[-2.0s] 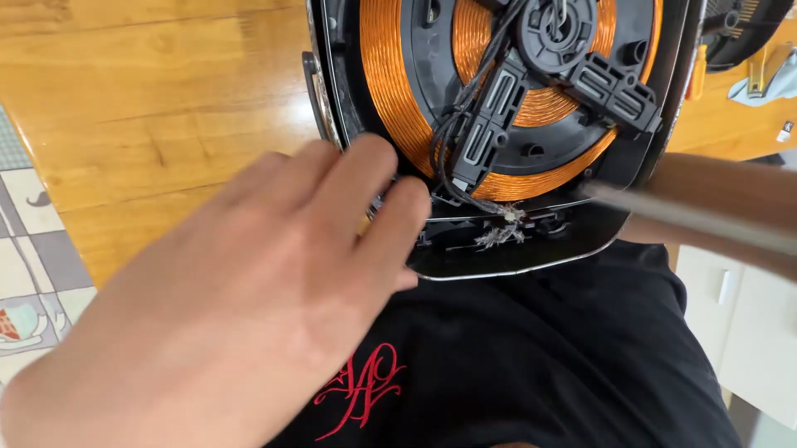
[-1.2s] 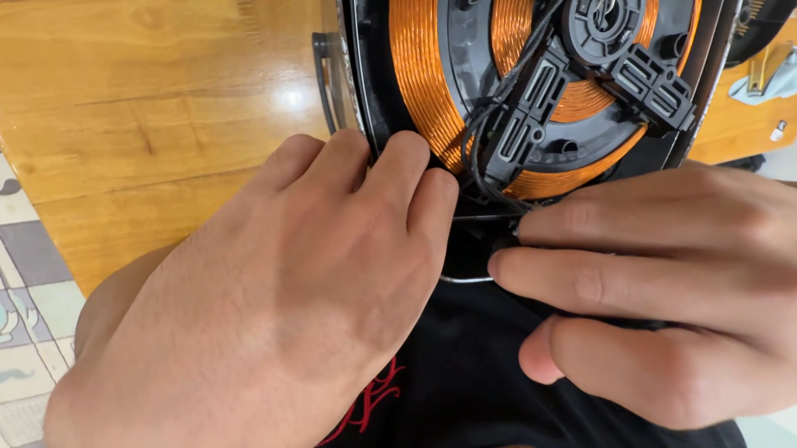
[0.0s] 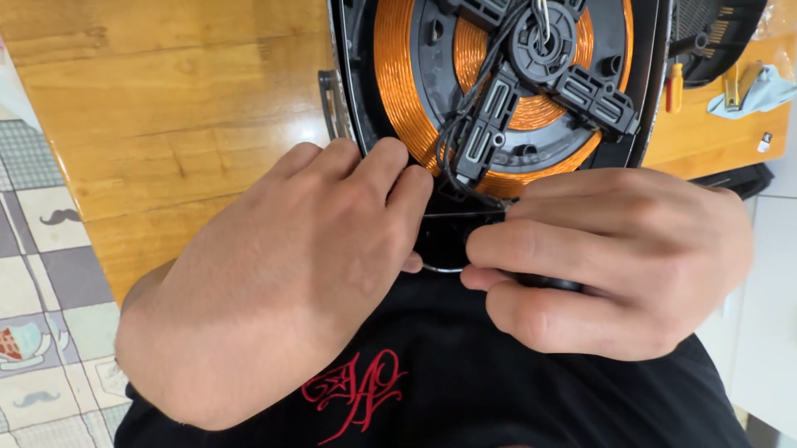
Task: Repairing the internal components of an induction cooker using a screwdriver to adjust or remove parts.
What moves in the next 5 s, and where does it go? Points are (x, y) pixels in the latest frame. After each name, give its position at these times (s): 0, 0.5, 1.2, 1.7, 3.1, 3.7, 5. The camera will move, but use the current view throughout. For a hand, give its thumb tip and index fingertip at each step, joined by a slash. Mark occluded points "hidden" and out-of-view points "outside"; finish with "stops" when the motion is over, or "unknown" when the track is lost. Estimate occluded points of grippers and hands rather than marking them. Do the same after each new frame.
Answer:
black-handled screwdriver: (538, 281) (528, 248) (523, 261) (525, 263) (521, 265) (527, 265) (517, 252)
left hand: (413, 239)/(386, 234) (437, 257)/(390, 233) (441, 260)/(389, 222) (441, 254)/(391, 223) (439, 256)/(395, 215) (436, 247)/(383, 241) (446, 271)/(387, 214)
right hand: (475, 276)/(511, 283) (449, 293)/(507, 249) (466, 264)/(493, 276) (474, 271)/(500, 279) (499, 258)/(484, 267) (491, 237)/(522, 270) (488, 250)/(497, 269)

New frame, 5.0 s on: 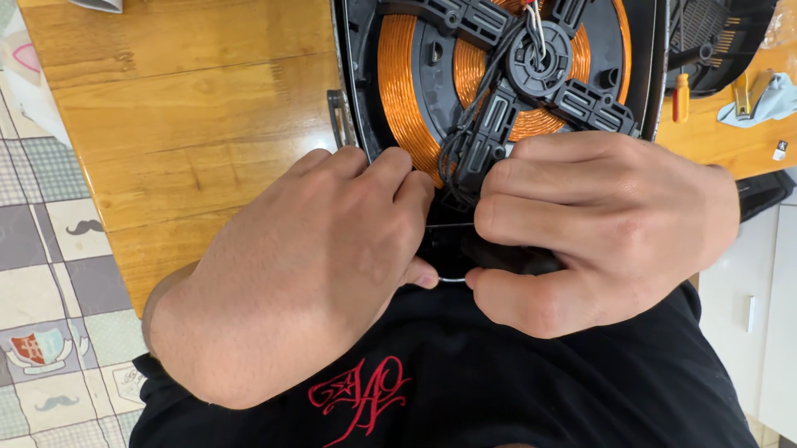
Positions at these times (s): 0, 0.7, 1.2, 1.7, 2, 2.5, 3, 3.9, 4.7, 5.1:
right hand: (483, 257)/(492, 275) (480, 258)/(491, 273) (460, 286)/(492, 280) (456, 283)/(491, 273) (485, 241)/(498, 275) (485, 237)/(512, 269) (479, 247)/(562, 261) (478, 249)/(556, 264) (463, 268)/(513, 279) (469, 292)/(513, 282)

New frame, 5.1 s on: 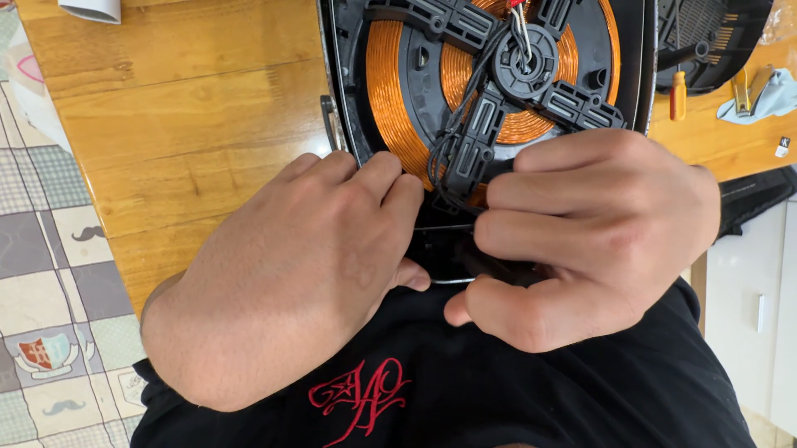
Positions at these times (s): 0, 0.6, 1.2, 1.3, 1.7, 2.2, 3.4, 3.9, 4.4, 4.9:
black-handled screwdriver: (502, 269) (496, 258) (492, 263) (493, 256) (492, 257) (495, 252) (497, 253) (514, 291) (530, 294) (534, 298)
right hand: (455, 293)/(497, 282) (439, 270)/(492, 268) (448, 278)/(473, 264) (439, 265)/(514, 256) (462, 247)/(496, 269) (454, 255)/(464, 268) (481, 228)/(528, 251) (470, 303)/(463, 275) (486, 295)/(513, 309) (473, 299)/(521, 309)

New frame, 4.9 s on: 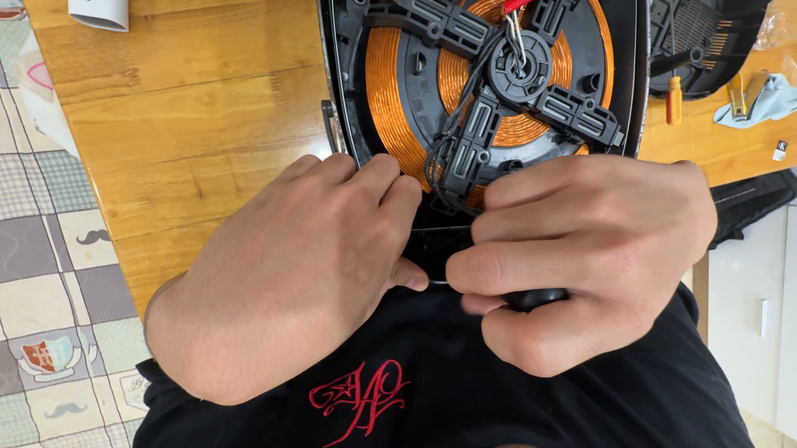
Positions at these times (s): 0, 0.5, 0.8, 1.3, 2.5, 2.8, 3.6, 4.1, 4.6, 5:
black-handled screwdriver: (530, 299) (531, 300) (528, 299) (528, 297) (529, 299) (524, 294) (532, 304) (533, 306) (544, 315) (541, 327)
left hand: (435, 276)/(380, 237) (436, 279)/(381, 238) (438, 277)/(381, 237) (439, 276)/(380, 238) (438, 277)/(382, 234) (439, 278)/(382, 234) (437, 277)/(383, 235) (440, 277)/(383, 234) (435, 278)/(384, 233) (409, 252)/(394, 251)
right hand: (472, 300)/(518, 310) (476, 293)/(518, 317) (487, 306)/(530, 309) (489, 298)/(515, 314) (482, 297)/(493, 282) (478, 286)/(513, 303) (486, 307)/(521, 303) (490, 302)/(533, 305) (501, 310)/(533, 327) (502, 337)/(527, 338)

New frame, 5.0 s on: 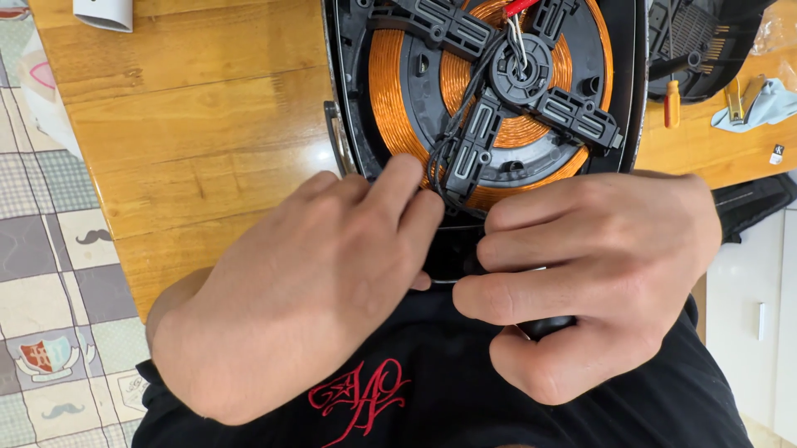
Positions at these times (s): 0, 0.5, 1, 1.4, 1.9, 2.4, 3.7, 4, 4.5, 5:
black-handled screwdriver: (542, 326) (506, 292) (506, 298) (504, 310) (503, 311) (504, 307) (522, 307) (526, 305) (540, 298) (537, 293)
left hand: (409, 252)/(395, 250) (419, 296)/(447, 283) (442, 308)/(459, 266) (440, 293)/(447, 283) (453, 284)/(454, 274) (433, 283)/(449, 276) (441, 264)/(416, 277) (437, 262)/(417, 277) (447, 266)/(397, 276) (429, 253)/(398, 267)
right hand: (503, 337)/(527, 337) (516, 368)/(532, 352) (509, 382)/(530, 360) (510, 385)/(522, 365) (513, 381)/(516, 371) (523, 399)/(525, 372) (483, 323)/(500, 324) (496, 326)/(500, 330) (495, 312)/(513, 318) (504, 306)/(514, 310)

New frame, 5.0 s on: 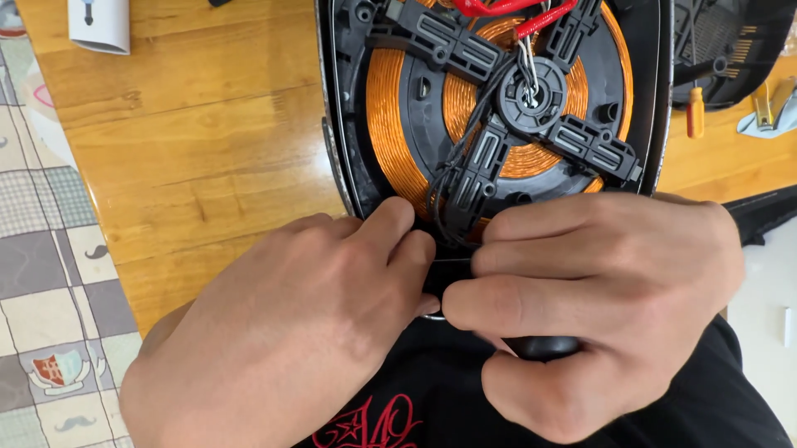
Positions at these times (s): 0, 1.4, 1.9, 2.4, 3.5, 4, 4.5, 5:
black-handled screwdriver: (539, 346) (555, 373) (576, 380) (526, 370) (515, 379) (519, 378) (513, 371) (517, 380)
left hand: (424, 285)/(390, 301) (499, 170)/(482, 210) (540, 226)/(555, 256) (399, 309)/(349, 278) (412, 317)/(353, 254) stops
right hand: (502, 360)/(514, 364) (537, 416)/(482, 338) (539, 387)/(499, 343) (466, 359)/(504, 387) (456, 364)/(490, 406) (471, 376)/(492, 406) (463, 361)/(489, 361) (459, 367)/(491, 391)

